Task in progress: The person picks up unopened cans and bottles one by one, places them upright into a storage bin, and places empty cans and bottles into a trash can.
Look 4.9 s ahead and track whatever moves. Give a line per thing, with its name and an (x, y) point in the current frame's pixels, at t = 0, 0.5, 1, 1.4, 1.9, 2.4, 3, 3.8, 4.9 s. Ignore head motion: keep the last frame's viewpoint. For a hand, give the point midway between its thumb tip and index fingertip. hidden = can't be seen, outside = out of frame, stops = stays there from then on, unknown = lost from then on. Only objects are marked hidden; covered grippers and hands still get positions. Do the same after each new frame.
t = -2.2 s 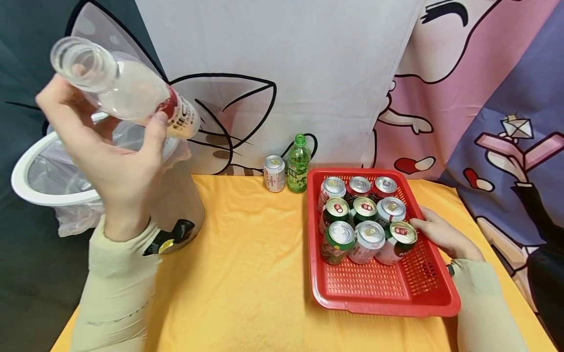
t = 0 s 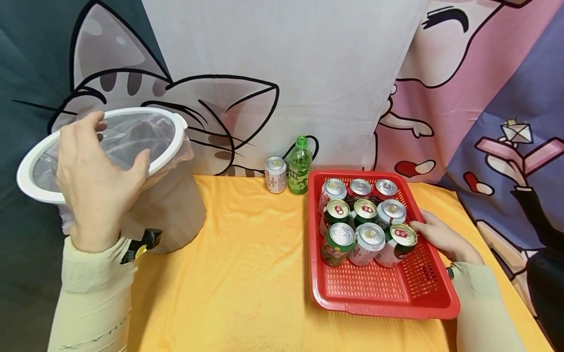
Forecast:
green plastic bottle: (300, 168) (300, 168) (300, 168) (300, 168) (300, 168) (300, 168) (301, 165) (296, 166) (243, 148)
left hand: (119, 130) (151, 132) (207, 149) (248, 161) (276, 167) (292, 158) (302, 152) (297, 157) (236, 138)

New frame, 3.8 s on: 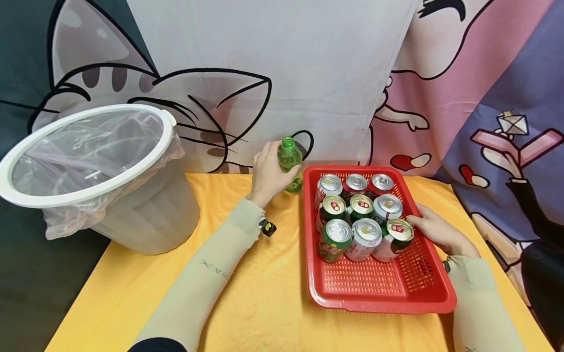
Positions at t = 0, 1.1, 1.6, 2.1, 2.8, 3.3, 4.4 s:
green plastic bottle: (291, 163) (232, 145) (158, 118) (120, 125) (84, 131) (87, 142) hidden
left hand: (291, 153) (227, 135) (143, 110) unknown

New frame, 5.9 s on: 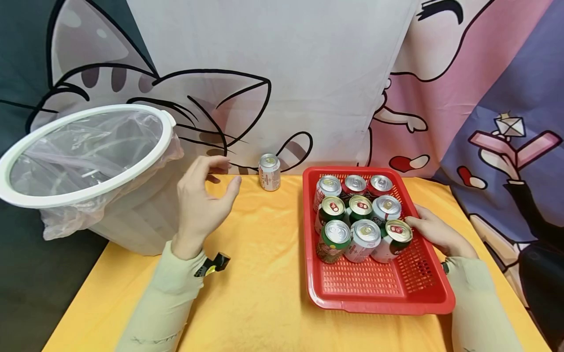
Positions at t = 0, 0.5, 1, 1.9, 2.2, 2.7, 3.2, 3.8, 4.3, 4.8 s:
left hand: (231, 169) (256, 173) (261, 173) (269, 165) stops

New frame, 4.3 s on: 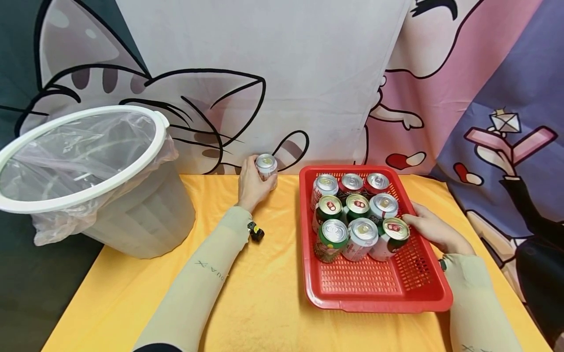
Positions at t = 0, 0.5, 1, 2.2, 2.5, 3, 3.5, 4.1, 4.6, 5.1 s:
white and silver drink can: (266, 170) (266, 168) (266, 168) (310, 230) (325, 253) (334, 269) stops
left hand: (266, 165) (267, 163) (268, 165) (319, 226) (332, 250) (339, 267) (339, 271) stops

